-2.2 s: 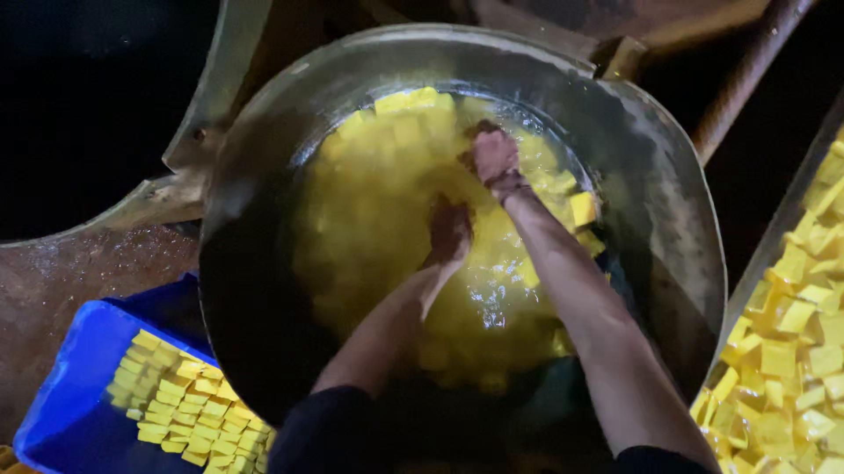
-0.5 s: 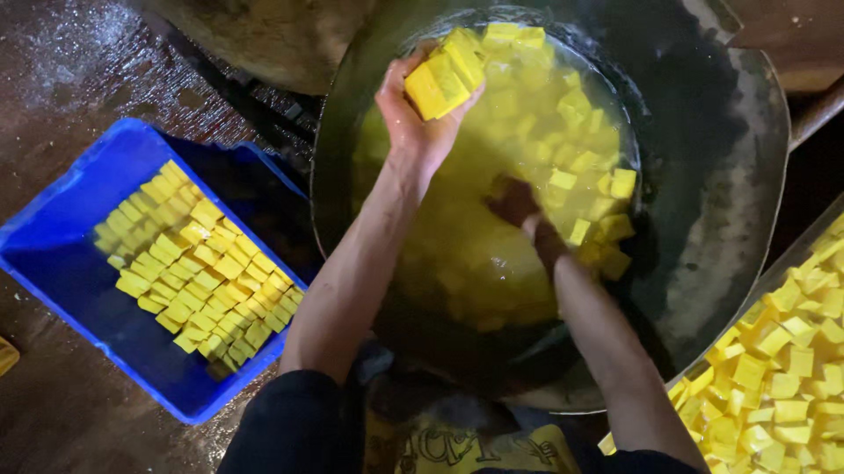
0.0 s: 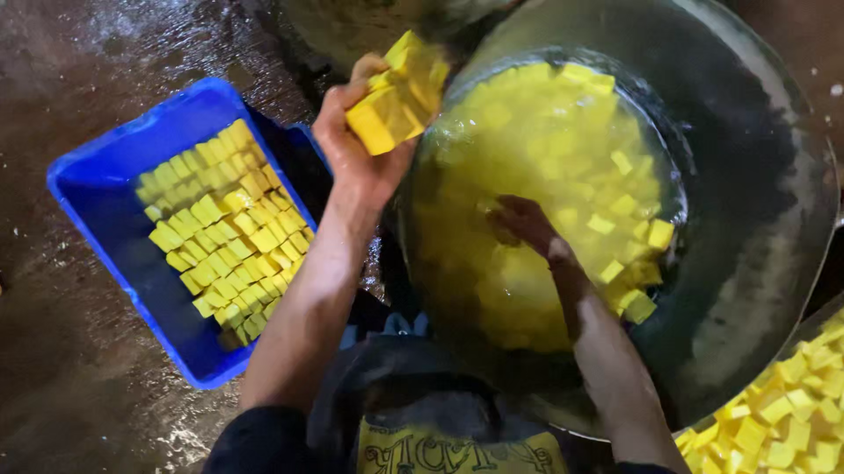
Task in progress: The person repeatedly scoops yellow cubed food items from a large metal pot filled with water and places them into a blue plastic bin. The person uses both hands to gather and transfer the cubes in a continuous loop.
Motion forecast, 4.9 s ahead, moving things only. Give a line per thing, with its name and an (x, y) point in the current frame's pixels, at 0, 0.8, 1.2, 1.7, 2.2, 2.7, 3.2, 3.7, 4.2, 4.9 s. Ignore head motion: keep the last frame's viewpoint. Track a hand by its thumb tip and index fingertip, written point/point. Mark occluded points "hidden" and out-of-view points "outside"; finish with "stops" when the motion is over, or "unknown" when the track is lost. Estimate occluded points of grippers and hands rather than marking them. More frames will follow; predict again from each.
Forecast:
stack of yellow tofu cubes: (397, 96) (265, 197) (138, 182) hidden hidden hidden hidden hidden hidden hidden
stack of yellow tofu cubes: hidden hidden hidden hidden hidden hidden hidden hidden (562, 194) (539, 122)
left hand: (350, 88)/(379, 67) (258, 172)/(289, 155) (212, 204)/(203, 202) (234, 228)/(220, 232) (520, 201)/(537, 163) (468, 279)/(475, 277) (529, 258)/(536, 246) (524, 207)/(534, 184) (553, 171)/(571, 170) (512, 94)/(542, 87)
right hand: (485, 222)/(482, 206) (235, 207)/(230, 135) (113, 188)/(144, 175) (196, 183)/(211, 168) (524, 250)/(542, 228) (483, 280)/(482, 270) (540, 183)/(551, 177) (562, 192)/(566, 181) (556, 183)/(570, 171) (519, 234)/(529, 232)

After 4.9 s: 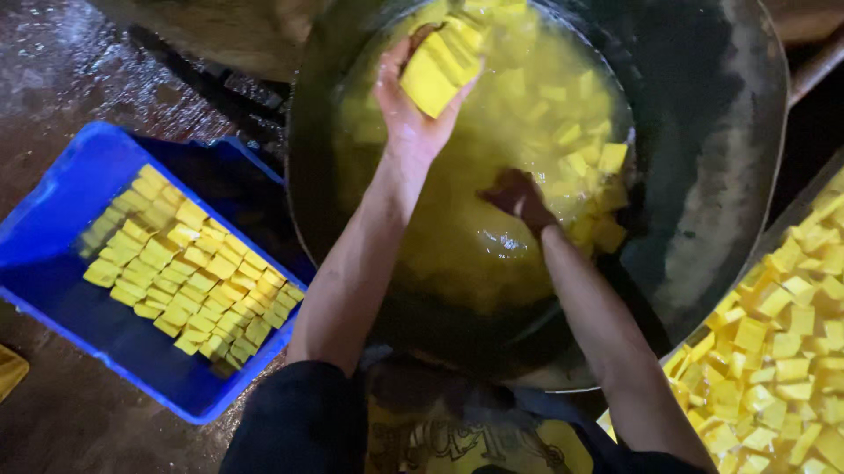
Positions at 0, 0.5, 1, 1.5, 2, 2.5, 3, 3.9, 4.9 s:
stack of yellow tofu cubes: (440, 66) (256, 89) (252, 186) (205, 220) (137, 209) hidden hidden hidden hidden
left hand: (401, 43)/(431, 25) (198, 99)/(217, 60) (222, 171)/(240, 142) (177, 199)/(217, 180) (251, 221)/(226, 202) (201, 146)/(161, 122) (456, 252)/(467, 245) (559, 179)/(554, 158) (496, 128)/(472, 109)
right hand: (471, 188)/(482, 183) (460, 203)/(455, 191) (257, 218)/(252, 185) (158, 248)/(162, 225) (102, 229)/(116, 174) (211, 305)/(208, 257) (490, 257)/(494, 243) (562, 83)/(569, 88) (490, 118)/(505, 97)

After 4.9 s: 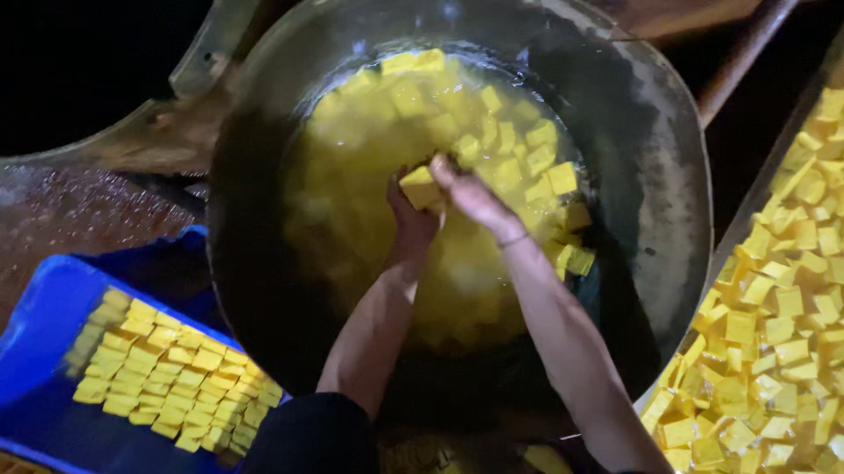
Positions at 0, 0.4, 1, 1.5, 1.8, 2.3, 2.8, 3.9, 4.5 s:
stack of yellow tofu cubes: (425, 184) (343, 140) (206, 193) (195, 297) (143, 341) (43, 363) hidden hidden hidden
left hand: (435, 177)/(410, 159) (314, 134)/(332, 119) (141, 213)/(164, 169) (168, 281)/(182, 245) (142, 311)/(157, 284) (72, 345)/(119, 326) (145, 341)/(154, 350) (406, 291)/(412, 284) (470, 232)/(474, 228)
right hand: (428, 167)/(441, 140) (435, 139)/(434, 123) (362, 201)/(364, 184) (194, 338)/(168, 309) (103, 396)/(52, 355) (24, 385)/(24, 358) (58, 354)/(70, 330) (459, 280)/(461, 266) (477, 142)/(475, 129)

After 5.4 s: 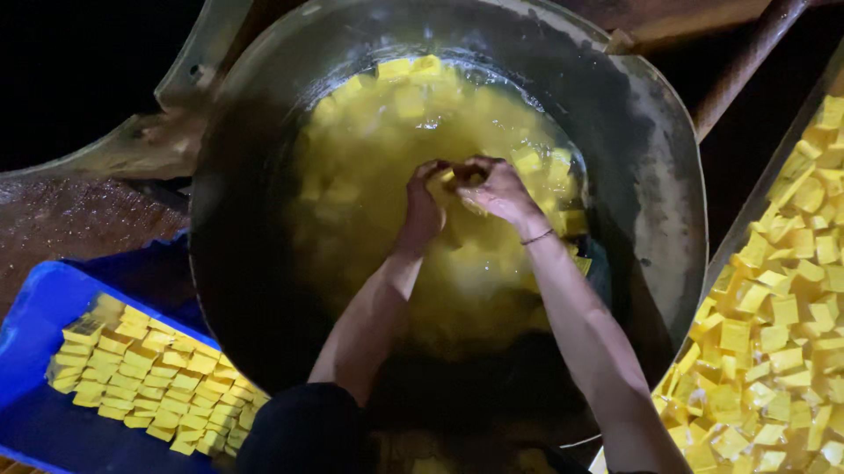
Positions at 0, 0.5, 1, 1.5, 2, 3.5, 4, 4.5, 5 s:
stack of yellow tofu cubes: (455, 182) (395, 150) (322, 146) (135, 271) (179, 328) hidden hidden hidden hidden
left hand: (449, 161)/(448, 151) (358, 136)/(387, 117) (277, 132)/(287, 122) (86, 295)/(86, 245) (165, 303)/(174, 264) (220, 290)/(202, 265) (426, 319)/(430, 306) (448, 259)/(450, 240) (456, 243)/(458, 218)
right hand: (456, 192)/(459, 172) (429, 217)/(440, 184) (372, 227)/(385, 216) (352, 262)/(342, 240) (134, 385)/(121, 351) (269, 420)/(268, 372) (455, 318)/(456, 303) (479, 262)/(476, 252) (444, 168)/(444, 159)

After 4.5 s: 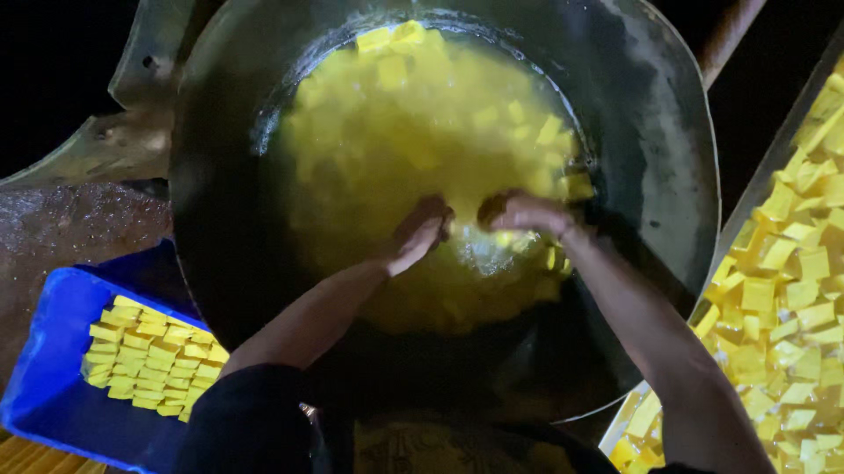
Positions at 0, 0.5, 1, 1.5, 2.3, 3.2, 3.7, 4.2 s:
stack of yellow tofu cubes: hidden hidden (406, 159) (354, 150) (416, 146) (325, 118) (152, 255) (221, 350)
left hand: (455, 231)/(456, 211) (462, 213)/(462, 187) (398, 136)/(399, 125) (336, 129)/(331, 113) (388, 127)/(396, 109) (285, 113)/(283, 79) (103, 288)/(74, 211) (203, 341)/(194, 289)
right hand: (486, 231)/(484, 221) (443, 137)/(442, 127) (432, 175)/(424, 169) (379, 191)/(380, 160) (417, 157)/(422, 135) (429, 211)/(438, 194) (367, 247)/(369, 220) (204, 398)/(204, 359)

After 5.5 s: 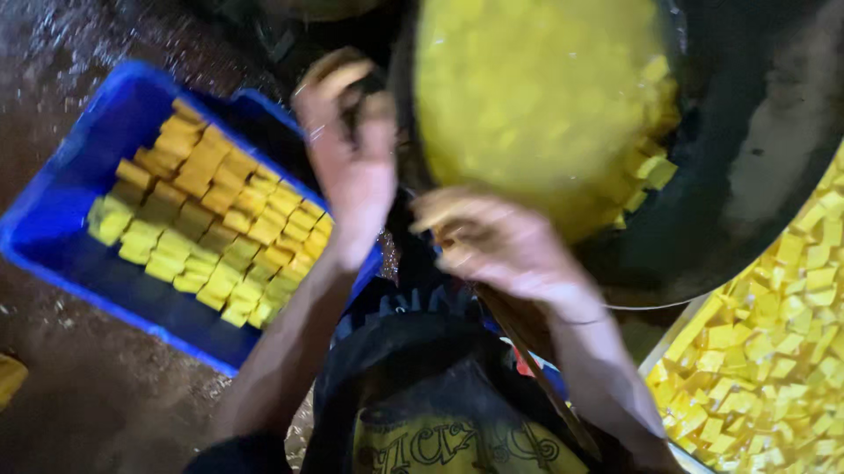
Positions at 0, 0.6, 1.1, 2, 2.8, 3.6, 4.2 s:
stack of yellow tofu cubes: hidden hidden hidden (545, 60) outside (320, 88) (344, 226)
left hand: (378, 121)/(362, 96) (484, 179)/(483, 169) (530, 60)/(522, 57) (529, 23)/(540, 20) outside (277, 82)/(284, 37) (319, 203)/(333, 168)
right hand: (454, 258)/(440, 214) (511, 160)/(513, 138) (599, 55)/(589, 50) (563, 58)/(560, 42) (521, 87)/(533, 75) (495, 92)/(480, 61) (344, 253)/(315, 191)

